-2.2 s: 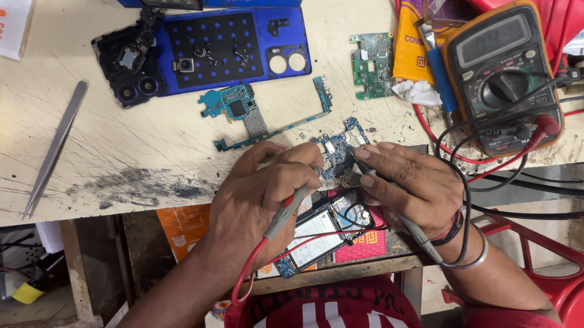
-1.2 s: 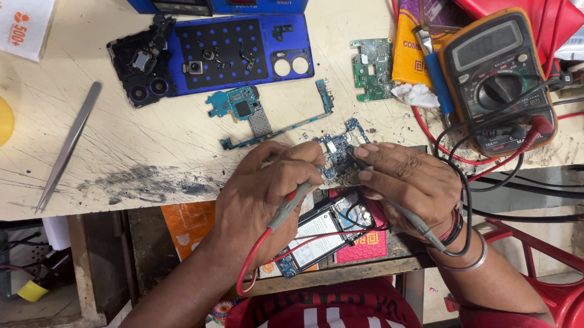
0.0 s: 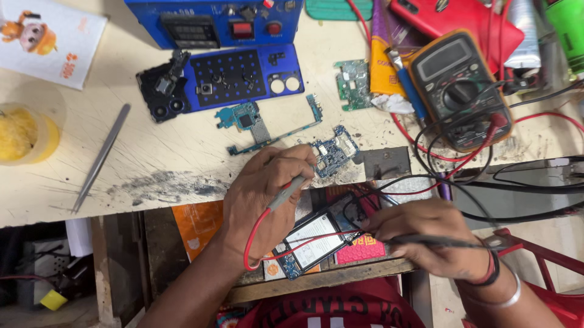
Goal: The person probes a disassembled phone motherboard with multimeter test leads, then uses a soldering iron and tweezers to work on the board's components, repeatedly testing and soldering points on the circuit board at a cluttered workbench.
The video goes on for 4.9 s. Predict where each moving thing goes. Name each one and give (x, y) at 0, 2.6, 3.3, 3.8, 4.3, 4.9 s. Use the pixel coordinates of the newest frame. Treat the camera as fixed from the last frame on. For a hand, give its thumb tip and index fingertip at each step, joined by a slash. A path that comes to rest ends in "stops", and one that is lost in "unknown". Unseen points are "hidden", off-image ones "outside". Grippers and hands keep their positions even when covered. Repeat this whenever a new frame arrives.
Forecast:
red-lead multimeter probe: (287, 192) (284, 207) stops
black-lead multimeter probe: (422, 240) (376, 230) stops
metal tweezers: (102, 156) (102, 156) (130, 176) (252, 174) (249, 176) (244, 177)
green-handled soldering iron: hidden hidden (476, 220) (455, 204) (445, 198) (448, 197)
left hand: (306, 177)/(302, 168) (104, 179)/(66, 159) (185, 172)/(177, 173) (278, 174)/(269, 168) (275, 174)/(262, 174) (277, 171)/(266, 169)
right hand: (394, 252)/(387, 235) (537, 212)/(515, 202) (514, 257)/(507, 221) (467, 216)/(475, 201) (462, 209)/(458, 194) (464, 206)/(465, 193)

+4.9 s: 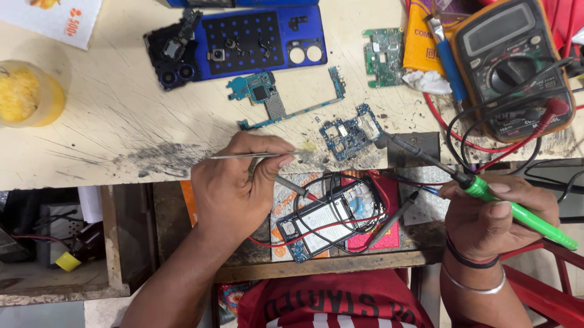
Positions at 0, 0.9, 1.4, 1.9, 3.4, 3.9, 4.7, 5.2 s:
metal tweezers: (255, 155) (305, 143) (316, 131) (318, 134) (315, 138) stops
green-handled soldering iron: (483, 192) (499, 190) (494, 173) (466, 189) (449, 197) (445, 202) (438, 203) (440, 205)
left hand: (291, 150)/(278, 148) (334, 138)/(332, 132) (349, 128)/(342, 120) (349, 127)/(342, 118) (344, 130)/(340, 121) (341, 133)/(339, 121) stops
right hand: (502, 205)/(504, 189) (510, 205)/(519, 187) (509, 183)/(506, 163) (476, 192)/(472, 183) (448, 190)/(447, 185) (443, 191)/(446, 186) (435, 195)/(439, 188) (439, 196)/(444, 189)

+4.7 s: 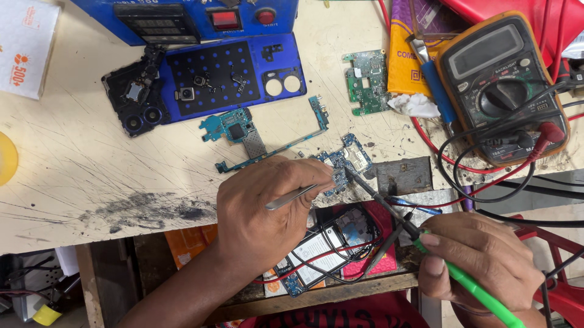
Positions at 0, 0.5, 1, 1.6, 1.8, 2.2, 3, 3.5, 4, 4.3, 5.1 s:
green-handled soldering iron: (434, 251) (436, 251) (434, 252) (433, 253) (433, 253) (433, 254) (434, 252) (434, 252) (434, 253) (434, 253) (475, 252)
right hand: (430, 241)/(434, 234) (434, 242)/(439, 232) (432, 242)/(436, 232) (431, 242)/(433, 233) (428, 241)/(432, 234) (431, 243)/(436, 235) (432, 242)/(437, 232) (432, 243)/(436, 233) (434, 244)/(439, 235) (434, 246)/(438, 235) (487, 255)/(484, 235)

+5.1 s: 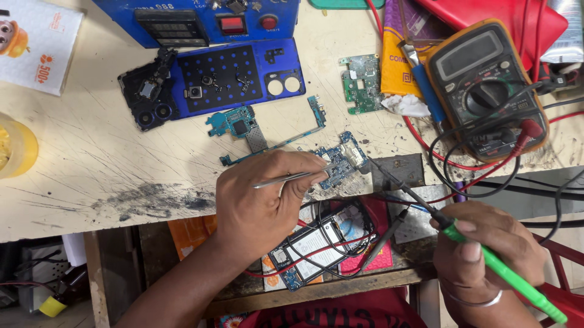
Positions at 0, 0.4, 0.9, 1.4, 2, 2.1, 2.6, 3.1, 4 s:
metal tweezers: (289, 178) (291, 182) (302, 184) (292, 192) (291, 193) (290, 195) (297, 194) stops
green-handled soldering iron: (461, 237) (465, 231) (458, 237) (443, 235) (440, 238) (438, 236) (436, 235) (434, 238) (430, 238)
left hand: (323, 171)/(314, 164) (325, 179)/(313, 172) (330, 179)/(320, 175) (324, 182)/(322, 179) (322, 184)/(320, 183) (323, 185)/(321, 184) (324, 182)/(322, 180) (322, 183)/(322, 183) (319, 181)/(318, 180)
right hand: (472, 238)/(470, 222) (479, 239)/(474, 215) (467, 240)/(462, 218) (455, 234)/(446, 217) (451, 239)/(442, 220) (448, 238)/(440, 221) (445, 234)/(440, 220) (437, 232)/(436, 222) (431, 232)/(431, 224)

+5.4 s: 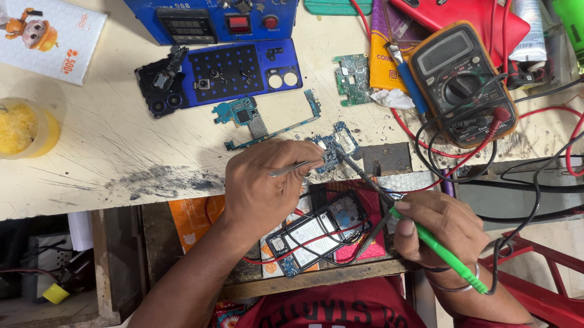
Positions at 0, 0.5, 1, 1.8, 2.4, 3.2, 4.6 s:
metal tweezers: (295, 167) (295, 167) (295, 167) (296, 165) (296, 167) (287, 153) (300, 162)
green-handled soldering iron: (407, 220) (405, 219) (407, 217) (411, 217) (432, 211) (444, 205) (416, 183)
left hand: (313, 158)/(313, 155) (313, 160)/(314, 156) (317, 156)/(314, 154) (317, 160)/(313, 155) (314, 159)/(313, 155) (313, 148)/(303, 149) (326, 160)/(318, 153)
right hand: (402, 211)/(408, 204) (402, 211)/(406, 204) (405, 212)/(410, 205) (403, 211)/(409, 204) (435, 211)/(435, 195) (440, 195)/(443, 191) (404, 177)/(408, 167)

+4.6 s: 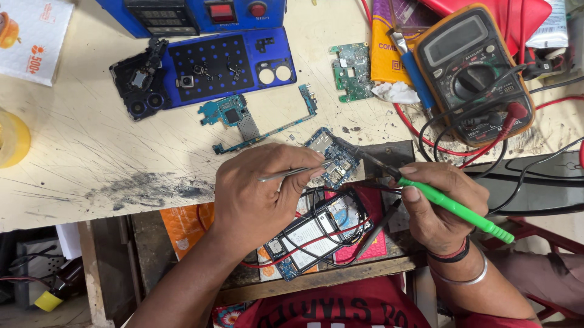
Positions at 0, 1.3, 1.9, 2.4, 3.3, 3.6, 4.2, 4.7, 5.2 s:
metal tweezers: (294, 171) (281, 166) (282, 167) stops
green-handled soldering iron: (421, 189) (442, 190) (457, 186) (459, 173) (454, 169) stops
left hand: (322, 169)/(313, 162) (309, 157)/(304, 152) stops
right hand: (408, 182)/(412, 170) (441, 183)/(434, 176) (471, 186)/(459, 169) (470, 158)/(458, 153) (460, 156)/(446, 152) stops

